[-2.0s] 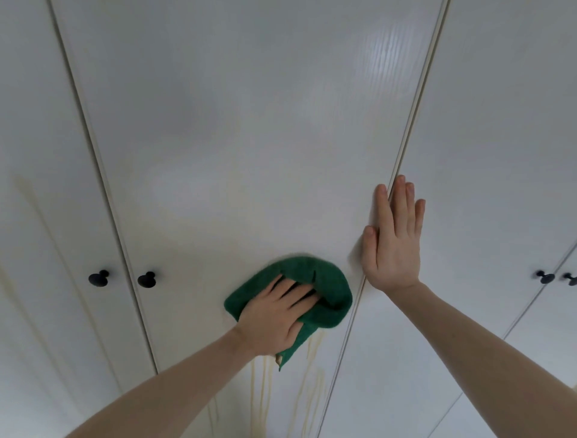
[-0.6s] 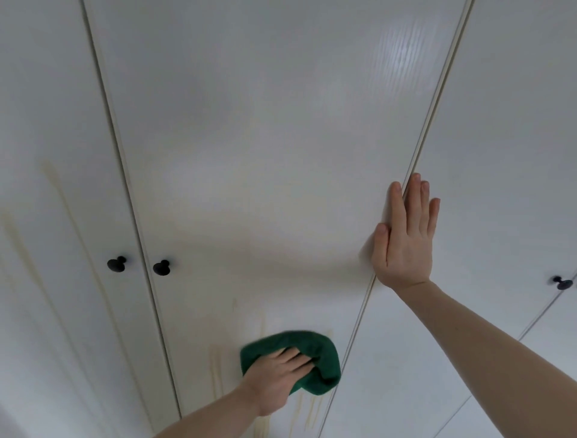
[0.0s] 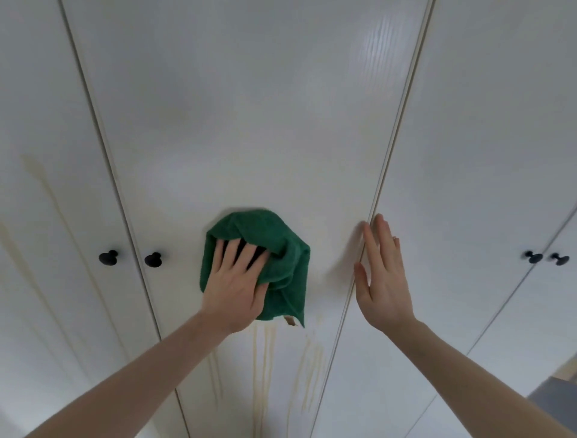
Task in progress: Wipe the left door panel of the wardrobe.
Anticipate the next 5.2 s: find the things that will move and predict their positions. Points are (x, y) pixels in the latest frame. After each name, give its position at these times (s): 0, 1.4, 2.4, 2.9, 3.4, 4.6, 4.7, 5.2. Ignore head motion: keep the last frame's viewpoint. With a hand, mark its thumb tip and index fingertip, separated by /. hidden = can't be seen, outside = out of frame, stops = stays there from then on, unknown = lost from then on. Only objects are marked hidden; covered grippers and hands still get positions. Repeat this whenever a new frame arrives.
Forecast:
green cleaning cloth: (256, 262) (316, 274) (309, 270) (312, 346) (299, 334) (298, 376) (297, 379) (236, 325)
left hand: (265, 273)/(269, 245) (320, 291)/(329, 265) (312, 275)/(318, 249) (310, 355)/(322, 336) (298, 336)/(303, 317) (304, 392)/(316, 369) (301, 394)/(313, 373) (250, 320)/(249, 296)
right hand: (364, 262)/(370, 225) (372, 265)/(367, 232) (382, 298)/(372, 264) (365, 301)/(361, 281) (360, 335)/(357, 316) (362, 338)/(375, 318) (361, 339)/(375, 318) (341, 347)/(370, 318)

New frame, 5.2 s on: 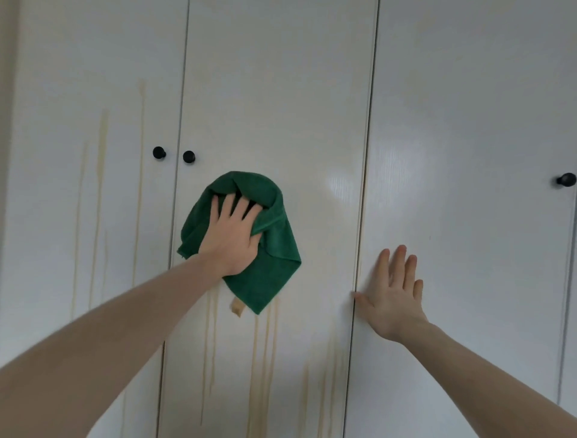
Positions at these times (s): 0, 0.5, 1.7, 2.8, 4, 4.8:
green cleaning cloth: (243, 235) (259, 341) (222, 348) (223, 350) (235, 287) (277, 369)
left hand: (258, 229)/(260, 207) (286, 362)/(295, 328) (246, 352)/(247, 318) (239, 351)/(234, 311) (237, 236)/(249, 246) (190, 273)/(196, 238)
right hand: (357, 289)/(388, 255) (355, 280)/(388, 254) (350, 281)/(386, 255) (352, 285)/(386, 256) (232, 284)/(245, 244) (287, 320)/(281, 314)

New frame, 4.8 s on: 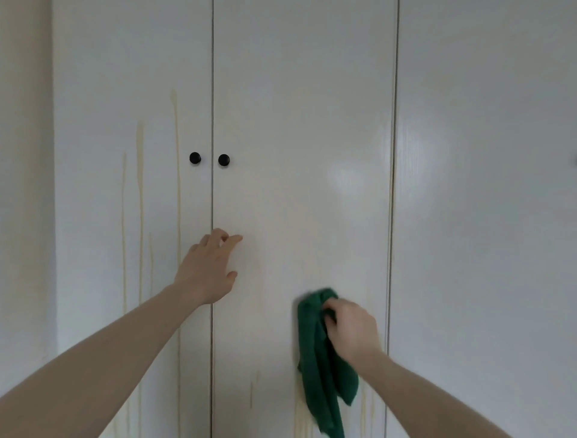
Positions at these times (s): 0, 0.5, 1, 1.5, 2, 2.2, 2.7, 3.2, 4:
green cleaning cloth: (325, 354) (335, 291) (319, 410) (376, 295) (367, 410) (368, 433) (367, 311) outside (297, 259)
left hand: (236, 270)/(237, 237) (264, 273)/(252, 251) (263, 276)/(249, 247) (264, 275)/(250, 245) (263, 275)/(249, 243) (261, 275)/(248, 243) (262, 274)/(248, 243) (262, 274)/(249, 242) (245, 282)/(242, 234)
right hand: (328, 308)/(321, 304) (331, 268)/(338, 232) (322, 415)/(310, 386) (388, 266)/(377, 248) (375, 406)/(366, 373) (376, 427)/(364, 402) (371, 283)/(375, 259) outside/(352, 417) (301, 232)/(295, 212)

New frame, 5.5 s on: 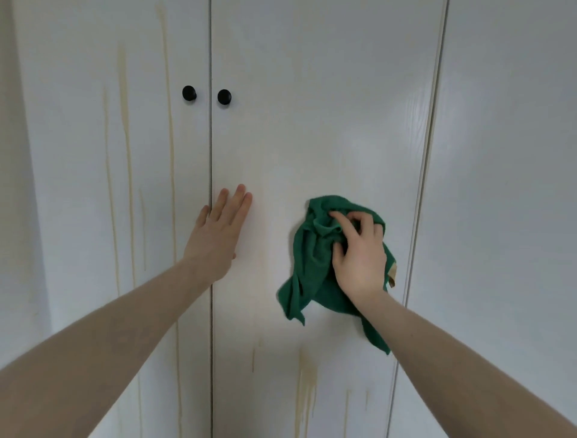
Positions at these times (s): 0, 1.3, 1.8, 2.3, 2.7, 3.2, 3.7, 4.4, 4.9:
green cleaning cloth: (334, 264) (265, 257) (266, 375) (264, 242) (272, 243) (279, 389) (307, 265) (325, 409) (339, 314)
left hand: (230, 250)/(241, 192) (226, 238)/(240, 189) (226, 337)/(244, 300) (252, 248)/(234, 221) (306, 269)/(281, 238) (292, 421)/(294, 395) (317, 281)/(315, 263) (331, 425)/(338, 413) (347, 329)/(348, 313)
right hand: (340, 242)/(335, 213) (272, 238)/(262, 209) (265, 344)/(252, 329) (338, 257)/(341, 214) (396, 272)/(403, 230) (383, 278)/(401, 234) (391, 276)/(403, 234) stops

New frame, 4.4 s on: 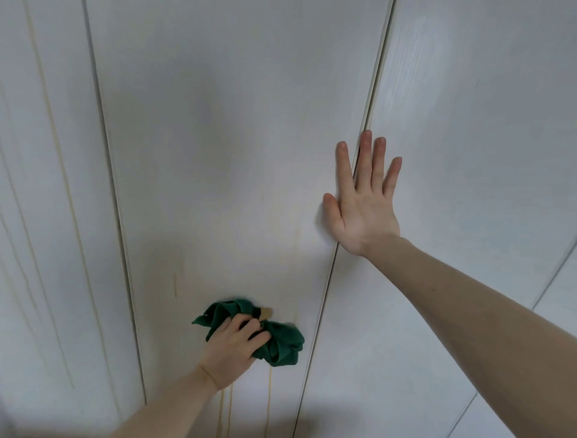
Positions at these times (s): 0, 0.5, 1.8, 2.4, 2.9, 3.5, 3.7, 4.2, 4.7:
green cleaning cloth: (252, 331) (265, 236) (205, 244) (220, 318) (223, 384) (263, 335) (263, 367) (253, 402) (222, 314)
left hand: (258, 346)/(265, 336) (272, 253)/(274, 235) (212, 265)/(213, 244) (238, 338)/(234, 322) (223, 402)/(229, 384) (269, 355)/(272, 332) (267, 390)/(273, 372) (257, 417)/(266, 401) (241, 329)/(235, 311)
right hand: (332, 193)/(347, 146) (331, 192)/(349, 144) (326, 297)/(327, 253) (314, 372)/(310, 337) (318, 397)/(310, 365) (340, 392)/(334, 363) (334, 387)/(328, 360) (332, 396)/(324, 370) (330, 397)/(323, 370)

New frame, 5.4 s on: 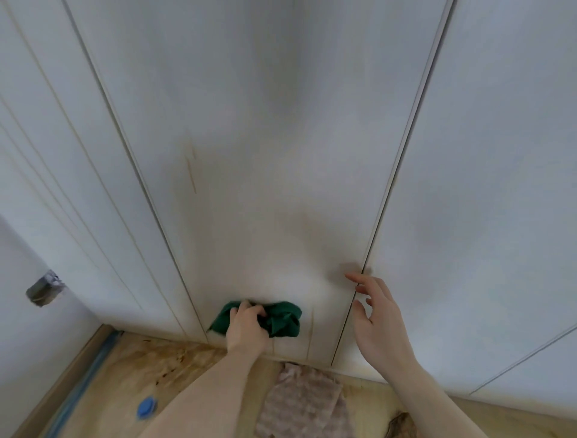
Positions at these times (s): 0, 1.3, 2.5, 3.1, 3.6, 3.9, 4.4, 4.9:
green cleaning cloth: (259, 319) (244, 285) (307, 321) (304, 362) (265, 313) (246, 285) (256, 340) (279, 354)
left hand: (256, 324)/(263, 311) (268, 292)/(243, 276) (309, 330)/(316, 314) (297, 358)/(287, 358) (264, 315)/(255, 306) (255, 293)/(250, 277) (267, 345)/(263, 335) (275, 348)/(260, 344)
right hand: (359, 303)/(346, 276) (369, 311)/(358, 286) (393, 323)/(385, 297) (358, 318)/(344, 296) (364, 321)/(350, 303) (364, 325)/(354, 304) (335, 326)/(322, 306) (341, 328)/(330, 312)

